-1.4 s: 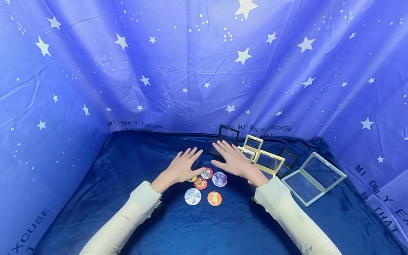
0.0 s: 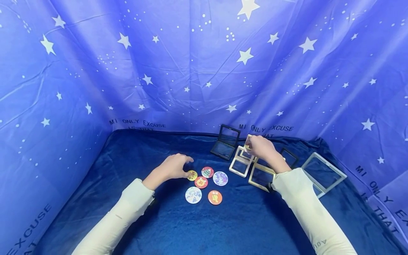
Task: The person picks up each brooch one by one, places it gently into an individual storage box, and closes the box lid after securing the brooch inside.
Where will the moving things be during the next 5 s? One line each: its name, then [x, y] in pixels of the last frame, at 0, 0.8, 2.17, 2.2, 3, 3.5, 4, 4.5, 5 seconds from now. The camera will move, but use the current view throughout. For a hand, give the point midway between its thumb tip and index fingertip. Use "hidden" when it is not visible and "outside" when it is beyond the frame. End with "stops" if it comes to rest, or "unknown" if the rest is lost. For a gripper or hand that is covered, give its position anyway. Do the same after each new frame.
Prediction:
small yellow round brooch: [192, 175] [191, 175] [192, 175] [192, 175] [192, 175] [192, 175] [193, 171] [201, 170] [212, 170]
small white hinged display box: [241, 162] [241, 162] [237, 176] stops
left hand: [197, 169] [197, 174] [198, 177] [198, 177] [198, 176] [198, 177] [200, 173] [208, 172] [219, 173]
right hand: [251, 150] [252, 151] [249, 163] [249, 163] [248, 167] stops

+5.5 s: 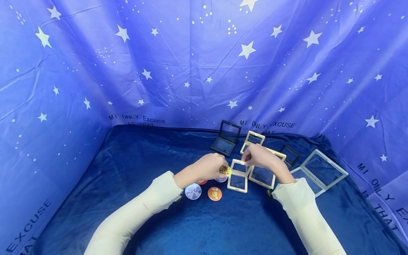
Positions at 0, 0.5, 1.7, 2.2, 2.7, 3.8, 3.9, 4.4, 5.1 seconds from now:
small yellow round brooch: [225, 171] [234, 175] [236, 178] stops
left hand: [232, 175] [241, 179] [244, 180] [244, 183] [243, 185] [243, 182] [245, 178] [240, 182] [243, 183]

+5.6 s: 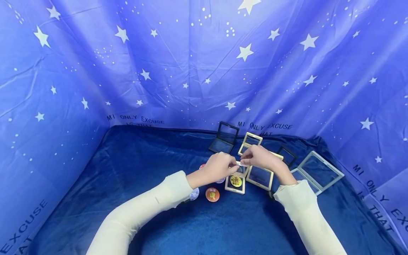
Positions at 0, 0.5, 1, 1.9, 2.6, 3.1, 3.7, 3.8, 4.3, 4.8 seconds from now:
left hand: [243, 168] [238, 162] [239, 164] [239, 167] [239, 174] [237, 176] [236, 180] [236, 180] [236, 182] [234, 184]
right hand: [246, 163] [250, 165] [251, 168] [250, 170] [248, 178] [246, 181] [246, 184] stops

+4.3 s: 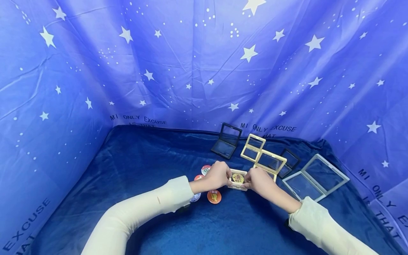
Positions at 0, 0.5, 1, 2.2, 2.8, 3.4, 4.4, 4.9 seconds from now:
right hand: [250, 188] [251, 189] [252, 188] [253, 188] [252, 188] [252, 189] [251, 184] [267, 156]

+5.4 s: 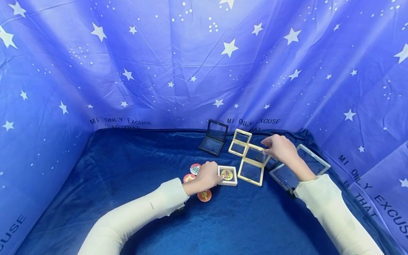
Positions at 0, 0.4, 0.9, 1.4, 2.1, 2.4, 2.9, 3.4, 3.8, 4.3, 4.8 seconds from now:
small yellow round brooch: [227, 175] [227, 175] [227, 175] [227, 171] [203, 150] [183, 144] [157, 147] [139, 146] [130, 150] [122, 150] [120, 152]
small white hinged display box: [227, 176] [227, 176] [227, 176] [226, 172] [203, 151] [183, 145] [157, 147] [139, 147] [131, 149] [122, 150] [120, 153]
larger yellow hinged display box: [254, 164] [254, 164] [254, 164] [254, 164] [254, 164] [254, 164] [252, 162] [246, 162] [239, 163] [233, 166] [231, 168]
left hand: [225, 179] [226, 178] [225, 178] [223, 175] [201, 152] [180, 145] [153, 148] [134, 148] [126, 151] [117, 152] [115, 154]
right hand: [268, 148] [271, 151] [271, 152] [272, 151] [272, 152] [271, 151] [269, 149] [263, 149] [255, 150] [247, 152] [245, 153]

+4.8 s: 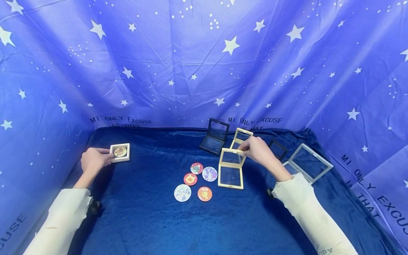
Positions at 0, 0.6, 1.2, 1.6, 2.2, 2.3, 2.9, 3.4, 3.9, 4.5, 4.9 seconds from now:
left hand: [115, 153] [114, 156] [113, 156] [113, 156] [127, 139] [137, 137] [198, 157] [213, 183] [215, 194] [214, 199] [213, 198]

